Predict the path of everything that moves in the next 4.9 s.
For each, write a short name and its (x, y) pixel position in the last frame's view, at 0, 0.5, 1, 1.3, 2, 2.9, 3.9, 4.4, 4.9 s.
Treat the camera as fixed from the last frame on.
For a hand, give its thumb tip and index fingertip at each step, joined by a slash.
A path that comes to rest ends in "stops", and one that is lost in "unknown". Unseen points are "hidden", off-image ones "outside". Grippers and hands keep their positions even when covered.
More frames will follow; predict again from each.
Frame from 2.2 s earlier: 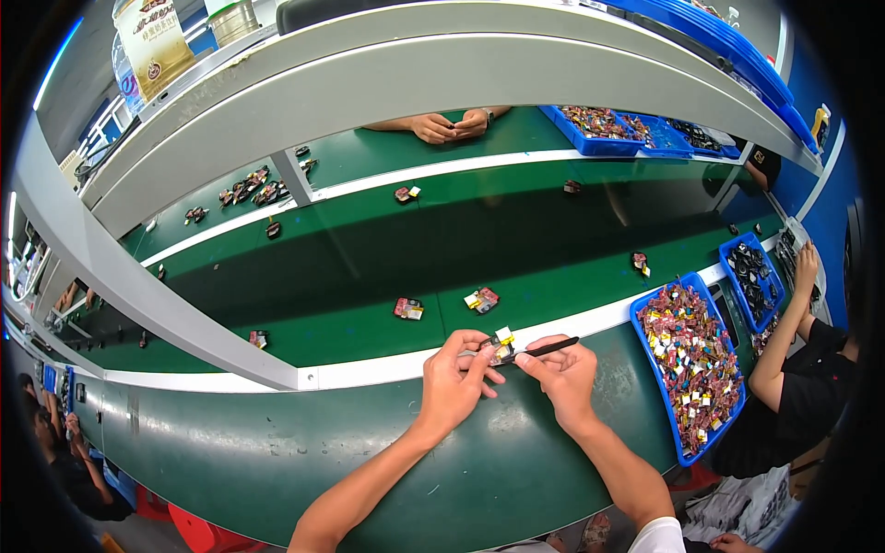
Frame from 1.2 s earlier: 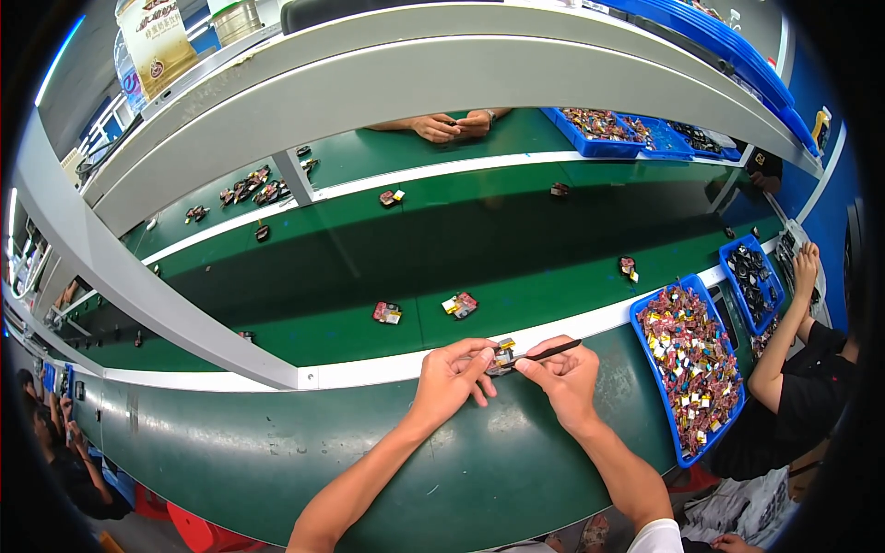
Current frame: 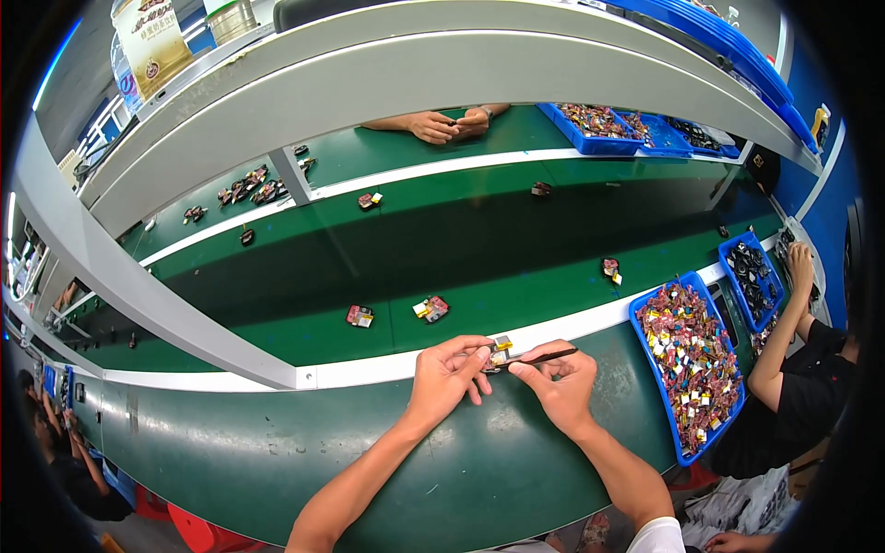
black tweezers: (543, 358) (544, 356) (537, 370) (535, 370) (531, 374) (538, 353) (523, 359) (535, 348) (541, 352)
small electronic module with battery: (498, 354) (496, 353) (497, 353) (497, 356) (498, 354) (468, 299) (356, 305) stops
small electronic module with battery: (431, 310) (431, 310) (431, 310) (431, 310) (431, 310) (431, 310) (337, 322) (438, 338) (496, 350)
left hand: (486, 351)/(494, 343) (483, 351)/(491, 344) (483, 351)/(491, 343) (482, 352)/(492, 346) (487, 354)/(492, 346) (468, 290)/(467, 283) (328, 311)/(324, 320) (420, 318)/(418, 321) (483, 342)/(478, 345)
right hand: (516, 367)/(527, 359) (516, 367)/(527, 358) (509, 373)/(516, 369) (508, 374)/(515, 369) (506, 375)/(513, 373) (521, 351)/(530, 348) (507, 359)/(516, 353) (512, 361)/(520, 350) (512, 363)/(523, 353)

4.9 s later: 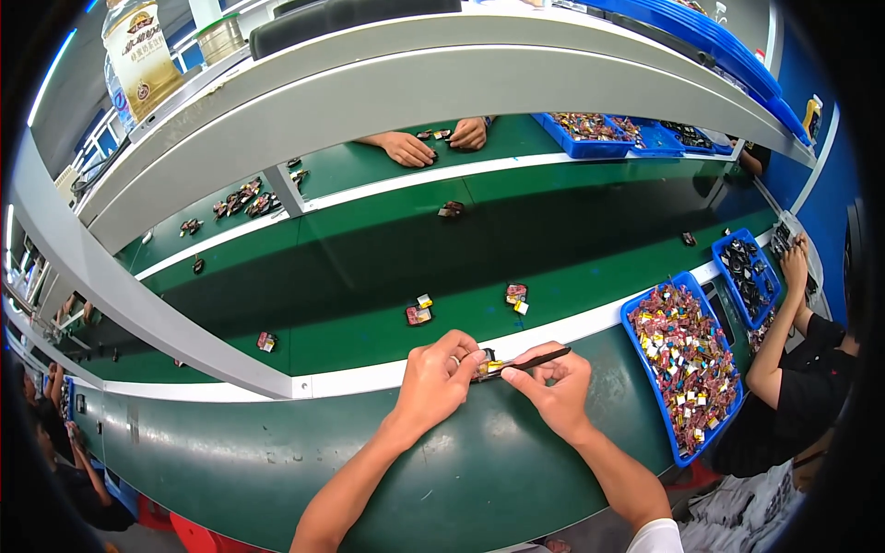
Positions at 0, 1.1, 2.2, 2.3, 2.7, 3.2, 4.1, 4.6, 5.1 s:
black tweezers: (536, 361) (535, 355) (537, 366) (537, 363) (533, 368) (518, 389) (534, 355) (524, 359) (532, 348)
small electronic module with battery: (487, 365) (489, 370) (487, 367) (485, 367) (481, 364) (484, 367) (376, 299) (358, 300) (329, 301)
small electronic module with battery: (517, 296) (517, 296) (517, 296) (517, 296) (517, 296) (517, 296) (517, 296) (404, 338) (445, 359)
left hand: (480, 354)/(475, 357) (483, 357)/(478, 355) (482, 353)/(490, 346) (481, 354)/(488, 345) (477, 353)/(485, 344) (476, 358)/(485, 350) (373, 282)/(366, 278) (410, 313)/(405, 307) (446, 333)/(448, 330)
right hand: (509, 373)/(519, 363) (508, 367)/(518, 360) (507, 373)/(518, 367) (507, 371)/(518, 364) (503, 374)/(513, 366) (500, 386)/(503, 383) (512, 358)/(519, 352) (505, 362)/(512, 353) (510, 358)/(520, 345)

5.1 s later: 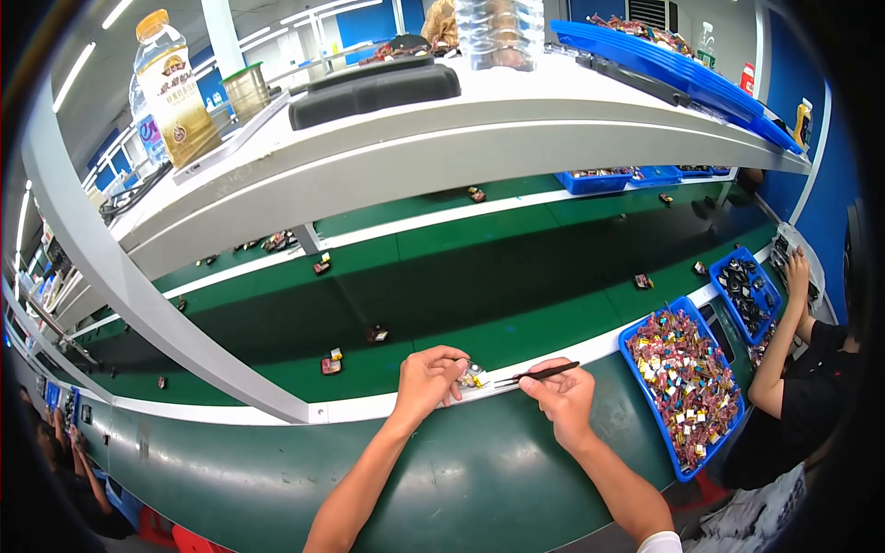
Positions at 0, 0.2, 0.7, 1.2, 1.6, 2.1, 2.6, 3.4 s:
small electronic module with battery: (470, 376) (484, 378) (491, 377) stops
left hand: (464, 362)/(466, 360) (478, 369)/(480, 372) (485, 375)/(484, 376) (492, 377)/(497, 370) stops
right hand: (523, 383)/(532, 371) (521, 387)/(531, 377) (514, 391)/(523, 383) (517, 386)/(525, 378) (518, 387)/(525, 380) (518, 384)/(529, 376) (518, 389)/(527, 384) (514, 392)/(522, 388)

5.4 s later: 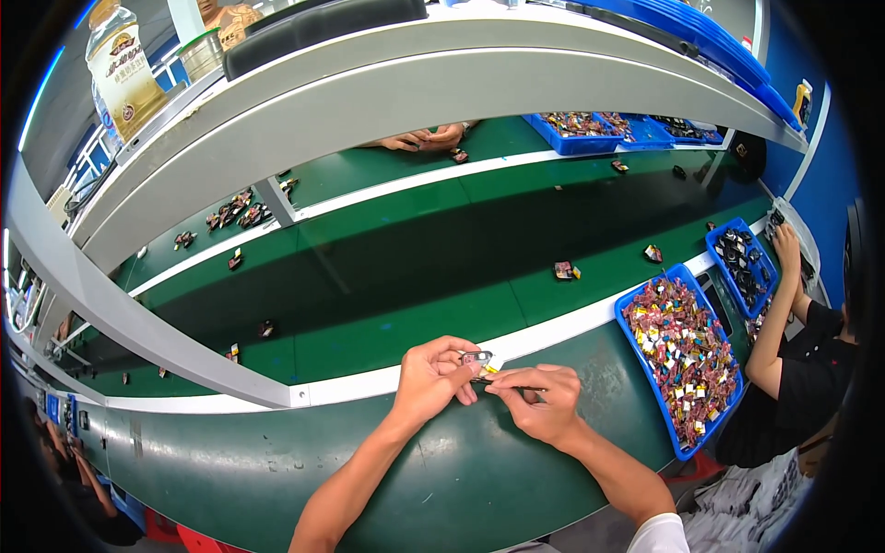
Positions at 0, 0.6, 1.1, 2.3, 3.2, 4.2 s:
black tweezers: (520, 387) (505, 380) (495, 375) (481, 374) (482, 380) (487, 373)
small electronic module with battery: (480, 365) (439, 343) hidden (330, 339) stops
small electronic module with battery: (566, 271) (566, 271) (566, 271) (432, 373) (412, 378) (414, 380)
left hand: (477, 364)/(479, 355) (433, 342)/(435, 335) (413, 274)/(406, 267) (425, 354)/(429, 352) (436, 373)/(438, 370) (438, 375)/(441, 371)
right hand: (496, 384)/(500, 386) (491, 377)/(496, 378) (484, 373)/(491, 370) (461, 383)/(471, 379) stops

